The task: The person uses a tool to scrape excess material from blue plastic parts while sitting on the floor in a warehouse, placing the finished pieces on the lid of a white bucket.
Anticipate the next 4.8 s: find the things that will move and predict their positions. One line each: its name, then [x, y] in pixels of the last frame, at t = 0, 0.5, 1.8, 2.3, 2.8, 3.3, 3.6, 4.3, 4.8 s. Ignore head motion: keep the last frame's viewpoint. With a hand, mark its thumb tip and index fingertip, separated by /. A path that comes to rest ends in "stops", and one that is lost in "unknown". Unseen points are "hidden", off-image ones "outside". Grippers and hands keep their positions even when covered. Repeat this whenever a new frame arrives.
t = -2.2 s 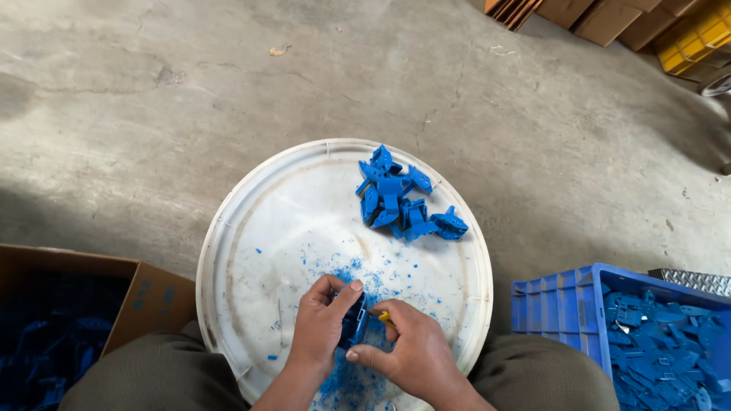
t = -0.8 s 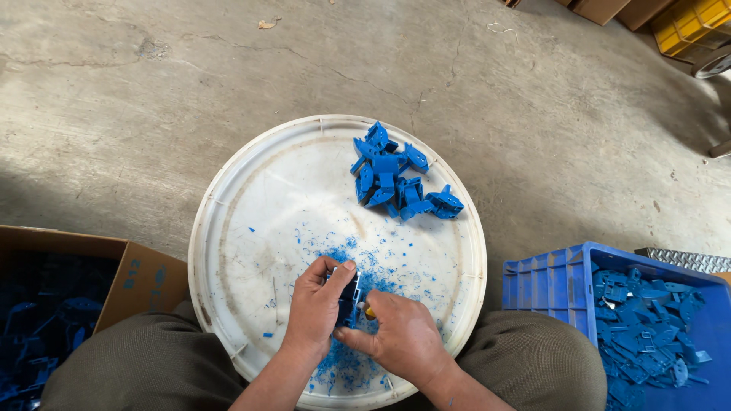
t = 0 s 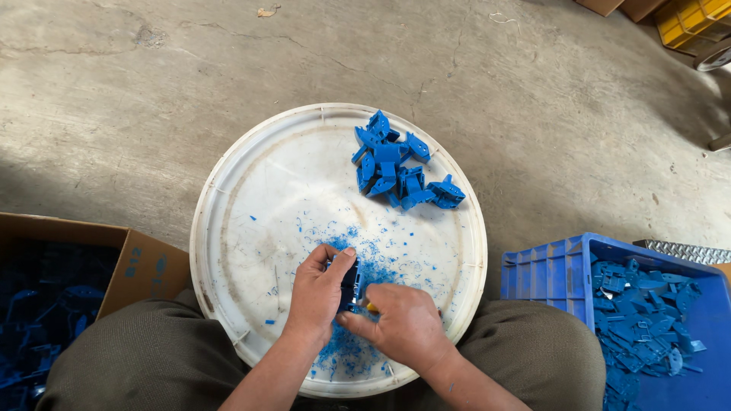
yellow utility knife: [371, 306] [373, 301] [372, 307] [365, 272] [361, 291] [374, 291] [371, 291] stops
left hand: [350, 251]/[345, 266] [349, 250]/[344, 266] [321, 243]/[333, 254] [349, 252]/[350, 266] [346, 248]/[344, 263] [335, 243]/[336, 260] [337, 244]/[339, 263] stops
right hand: [340, 322]/[379, 315] [341, 322]/[378, 307] [348, 308]/[376, 317] [372, 268]/[381, 274] [369, 290]/[377, 295] [347, 312]/[366, 286] [344, 313]/[366, 287] stops

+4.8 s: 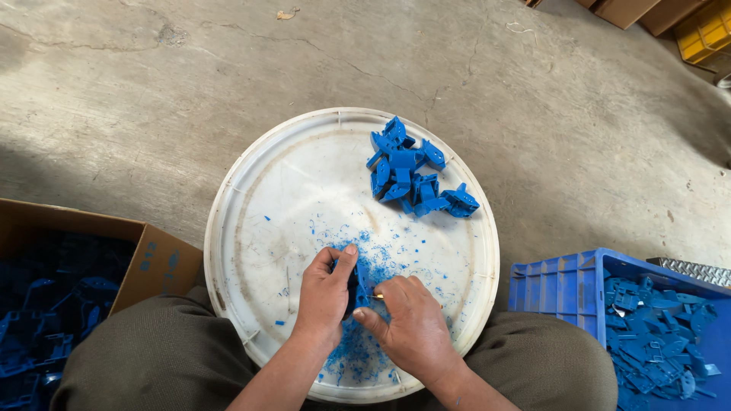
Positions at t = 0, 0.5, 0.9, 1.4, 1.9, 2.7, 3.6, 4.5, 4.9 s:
blue plastic part: [360, 285] [359, 289] [358, 276] [363, 285] [363, 282] [356, 282] [367, 286] [367, 299] [365, 299]
yellow utility knife: [378, 297] [377, 317] [394, 291] [385, 299] [385, 309] [387, 299] [400, 282] [387, 288] [386, 294]
left hand: [351, 247]/[351, 265] [358, 252]/[353, 269] [355, 257]/[357, 259] [346, 248]/[355, 265] [347, 248]/[356, 265] [336, 245]/[354, 265] [365, 261]/[351, 268] stops
right hand: [353, 316]/[378, 295] [351, 325]/[378, 330] [364, 304]/[386, 294] [357, 317]/[384, 302] [359, 317]/[387, 317] [362, 312]/[377, 285] [380, 284]/[383, 287] [354, 333]/[392, 302] [351, 332]/[389, 305]

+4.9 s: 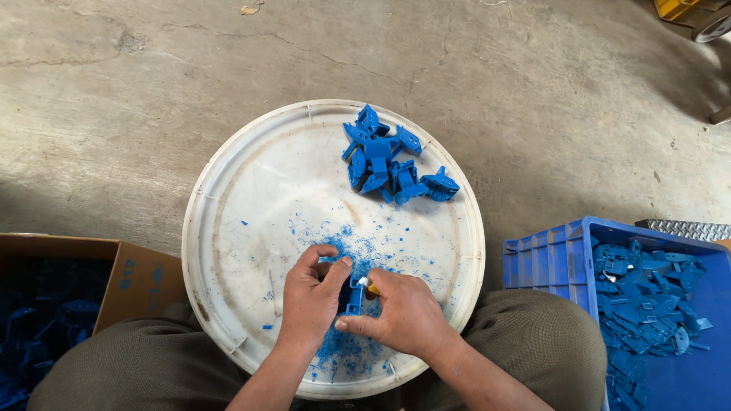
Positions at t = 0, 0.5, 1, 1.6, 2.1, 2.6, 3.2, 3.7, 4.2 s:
yellow utility knife: [372, 289] [368, 309] [380, 276] [378, 282] [378, 287] [374, 293] [376, 287] stops
left hand: [348, 260]/[345, 256] [343, 257]/[340, 256] [326, 257]/[344, 266] [331, 257]/[342, 270] [334, 257]/[344, 277] [336, 256]/[347, 278] [338, 256]/[344, 282] [329, 254]/[337, 281] [334, 258]/[345, 278]
right hand: [339, 332]/[378, 300] [338, 322]/[377, 320] [351, 301]/[368, 281] [342, 309]/[389, 298] [343, 308]/[384, 298] [340, 308]/[379, 304] [342, 309]/[380, 299] [349, 307]/[382, 301] [344, 304]/[378, 288]

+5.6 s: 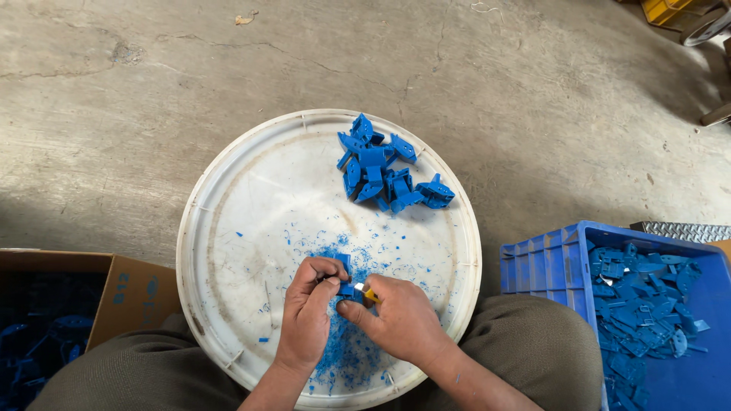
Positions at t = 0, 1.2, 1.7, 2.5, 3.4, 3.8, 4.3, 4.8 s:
blue plastic part: [345, 280] [338, 302] [341, 305] [343, 306] [342, 306] [338, 303] [337, 302] [331, 288]
yellow utility knife: [369, 293] [364, 292] [362, 298] [359, 314] [359, 311] [356, 317] [357, 322] [362, 303]
left hand: [332, 283]/[336, 278] [327, 262]/[328, 288] [333, 264]/[333, 293] [334, 264]/[337, 291] [333, 265]/[336, 291] [329, 265]/[334, 287] [324, 263]/[329, 288] [300, 261]/[312, 264]
right hand: [338, 310]/[376, 307] [331, 346]/[360, 291] [330, 352]/[362, 300] [329, 338]/[362, 318] [327, 342]/[364, 318] [325, 343]/[363, 322] [326, 342]/[364, 327] [328, 321]/[369, 318]

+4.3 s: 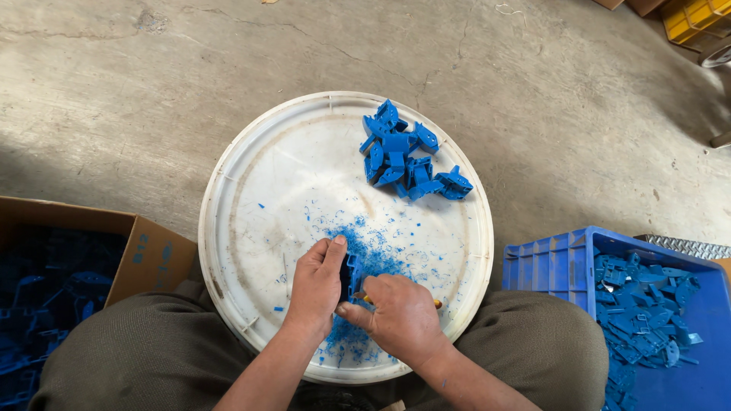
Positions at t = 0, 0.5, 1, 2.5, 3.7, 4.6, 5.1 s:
blue plastic part: [349, 277] [346, 263] [347, 262] [352, 285] [346, 270] [342, 275] [342, 277]
yellow utility knife: [368, 298] [375, 280] [374, 284] [365, 268] [370, 278] stops
left hand: [340, 239]/[342, 264] [317, 234]/[328, 238] [318, 235]/[329, 240] [347, 241]/[345, 259] [327, 229]/[333, 251] [328, 235]/[330, 259] [338, 237]/[332, 264]
right hand: [337, 313]/[373, 305] [342, 293]/[380, 296] [347, 285]/[379, 297] [369, 268]/[378, 271] [343, 298]/[366, 277] [340, 310]/[363, 280] [355, 289]/[365, 284]

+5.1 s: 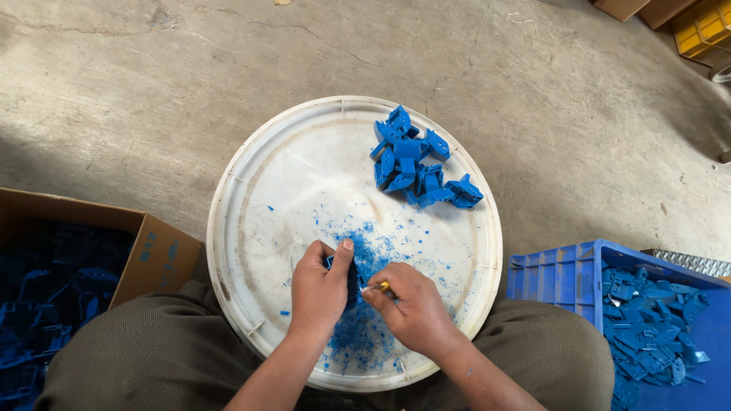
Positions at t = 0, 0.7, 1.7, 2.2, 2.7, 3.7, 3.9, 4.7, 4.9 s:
blue plastic part: [351, 282] [355, 290] [359, 281] hidden hidden [365, 211] stops
yellow utility knife: [383, 287] [379, 291] [383, 297] hidden hidden [367, 241] [375, 234] stops
left hand: [348, 242]/[341, 268] [350, 246]/[344, 271] [353, 240]/[347, 261] [335, 163]/[331, 182] [329, 175]/[328, 192] [362, 187]/[359, 191] [356, 186]/[352, 191] stops
right hand: [364, 295]/[374, 290] [351, 320]/[375, 289] [353, 316]/[383, 299] unknown

